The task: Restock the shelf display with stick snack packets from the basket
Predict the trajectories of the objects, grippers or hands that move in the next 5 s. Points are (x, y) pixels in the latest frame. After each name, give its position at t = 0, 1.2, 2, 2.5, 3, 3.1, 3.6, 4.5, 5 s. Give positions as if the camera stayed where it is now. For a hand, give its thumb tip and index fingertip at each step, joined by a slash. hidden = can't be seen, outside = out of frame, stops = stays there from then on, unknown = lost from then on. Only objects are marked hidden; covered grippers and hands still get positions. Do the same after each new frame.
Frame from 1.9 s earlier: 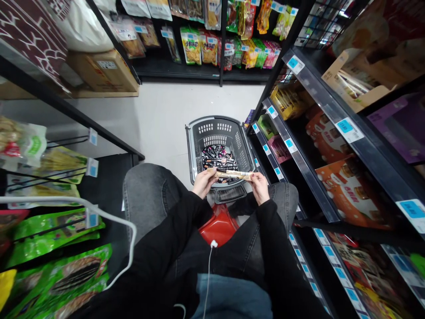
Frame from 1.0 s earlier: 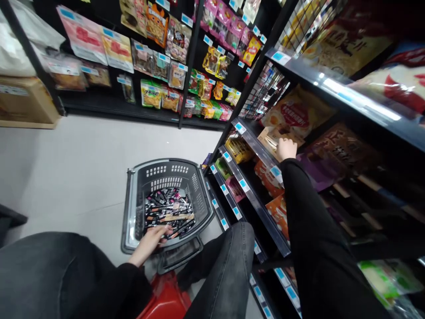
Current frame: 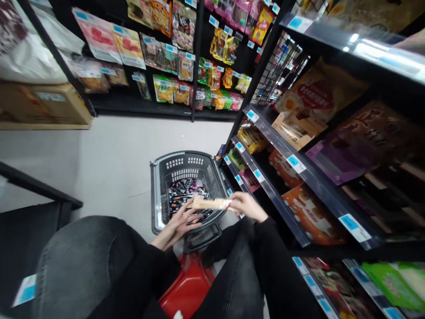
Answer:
beige stick snack packet: (211, 204) (210, 225) (192, 241) (202, 240) (214, 234) (213, 235) (212, 234) (199, 210) (200, 212)
left hand: (190, 213)/(195, 200) (202, 233)/(201, 227) (209, 230)/(207, 240) (208, 251)/(211, 244) (200, 266)/(215, 244) (201, 264)/(215, 242) (203, 255)/(211, 242) (191, 225)/(195, 225) (192, 229)/(195, 227)
right hand: (229, 203)/(228, 201) (226, 216)/(225, 214) (208, 229)/(209, 221) (221, 212)/(218, 218) (229, 211)/(229, 211) (224, 216)/(228, 209) (228, 212)/(229, 210) (292, 132)/(294, 129) (289, 138)/(293, 136)

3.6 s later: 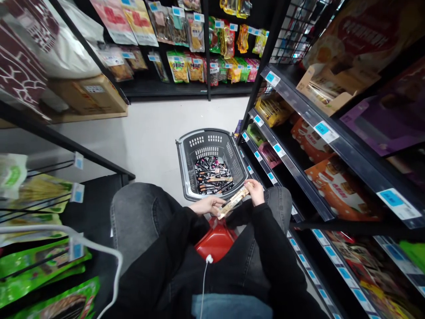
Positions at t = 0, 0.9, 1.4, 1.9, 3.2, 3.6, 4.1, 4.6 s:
beige stick snack packet: (232, 203) (220, 183) stops
left hand: (223, 217)/(229, 208) (212, 194)/(215, 193) (213, 197)/(216, 195) (214, 199)/(217, 197) (219, 196)/(221, 188) (220, 193)/(220, 189) (218, 195)/(217, 195) (217, 196)/(216, 196)
right hand: (245, 184)/(246, 182) (320, 91)/(324, 87) (317, 101)/(322, 97) (345, 72)/(348, 73) (246, 198)/(247, 190) (249, 192)/(249, 187) (239, 203)/(238, 201) (238, 200)/(240, 204)

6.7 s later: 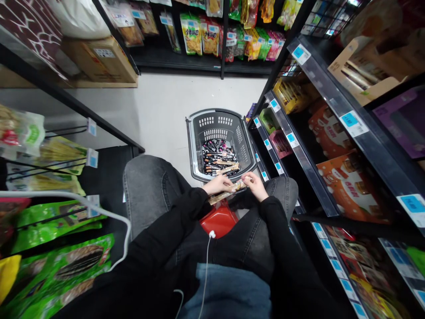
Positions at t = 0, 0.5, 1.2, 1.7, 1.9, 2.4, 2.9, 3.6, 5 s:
beige stick snack packet: (229, 191) (232, 186) (243, 182) (221, 164) (216, 164) (216, 164) (216, 164) hidden hidden
beige stick snack packet: hidden hidden hidden hidden hidden hidden (311, 84) (239, 173) (232, 183)
left hand: (236, 192)/(233, 193) (238, 185)/(236, 188) (231, 191)/(229, 193) (213, 166)/(214, 169) (217, 170)/(217, 175) (218, 177)/(219, 179) (225, 168)/(227, 171) (228, 176)/(229, 169) (222, 175)/(220, 176)
right hand: (244, 178)/(243, 178) (237, 180)/(236, 178) (262, 170)/(258, 170) (272, 146)/(269, 146) (346, 101)/(338, 99) (356, 85)/(364, 84) (331, 91)/(330, 94) (254, 180)/(253, 172) (245, 187)/(243, 191)

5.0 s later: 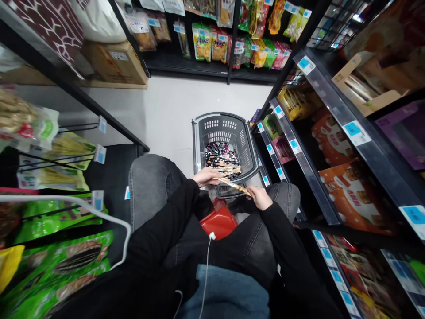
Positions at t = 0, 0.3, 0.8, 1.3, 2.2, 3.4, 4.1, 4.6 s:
beige stick snack packet: (234, 185) (236, 185) (236, 185) (239, 186) (239, 189) (224, 171) (223, 169) hidden
left hand: (224, 177)/(222, 178) (226, 178)/(225, 177) (231, 186)/(228, 182) (239, 186)/(239, 185) (240, 194)/(239, 191) (219, 172)/(220, 171) (221, 180)/(224, 178) (226, 170)/(228, 166)
right hand: (247, 190)/(244, 193) (251, 186)/(249, 189) (254, 185)/(251, 182) (248, 184)/(248, 182) (246, 183)/(246, 182) (276, 146)/(272, 147) (372, 86)/(376, 88) unknown

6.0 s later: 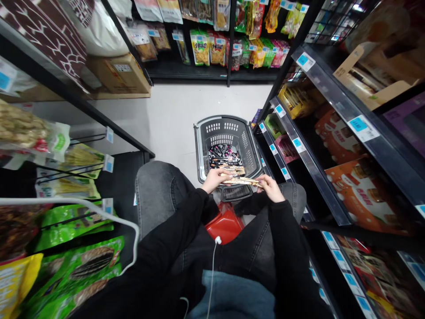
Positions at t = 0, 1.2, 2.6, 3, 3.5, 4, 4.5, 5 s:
beige stick snack packet: (242, 181) (235, 201) (244, 176) (228, 174) (227, 172) (227, 172) hidden hidden
beige stick snack packet: hidden hidden hidden hidden hidden hidden (316, 82) (241, 177)
left hand: (234, 177)/(232, 176) (238, 200)/(238, 200) (230, 180)/(229, 174) (225, 181)/(226, 179) (224, 184)/(226, 182) (224, 184)/(226, 182) (231, 177)/(233, 174) (230, 176)/(227, 169)
right hand: (258, 180)/(256, 181) (246, 188)/(248, 188) (268, 171)/(265, 171) (298, 143)/(296, 140) (370, 81)/(375, 82) unknown

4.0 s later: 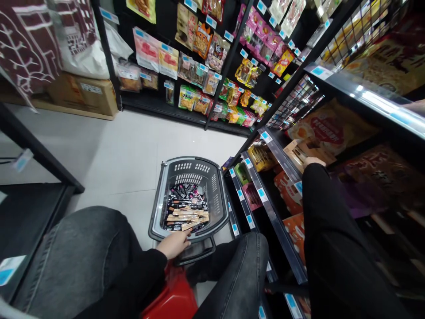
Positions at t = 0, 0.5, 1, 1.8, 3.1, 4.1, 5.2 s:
beige stick snack packet: hidden (276, 161) (211, 233) (209, 236) (204, 238) (199, 232) (200, 237)
left hand: (188, 241)/(192, 238) (199, 233)/(202, 228) (200, 232)/(197, 222) (198, 227)/(193, 228) (198, 235)/(197, 233) (194, 225)/(191, 223) (193, 233)/(193, 229)

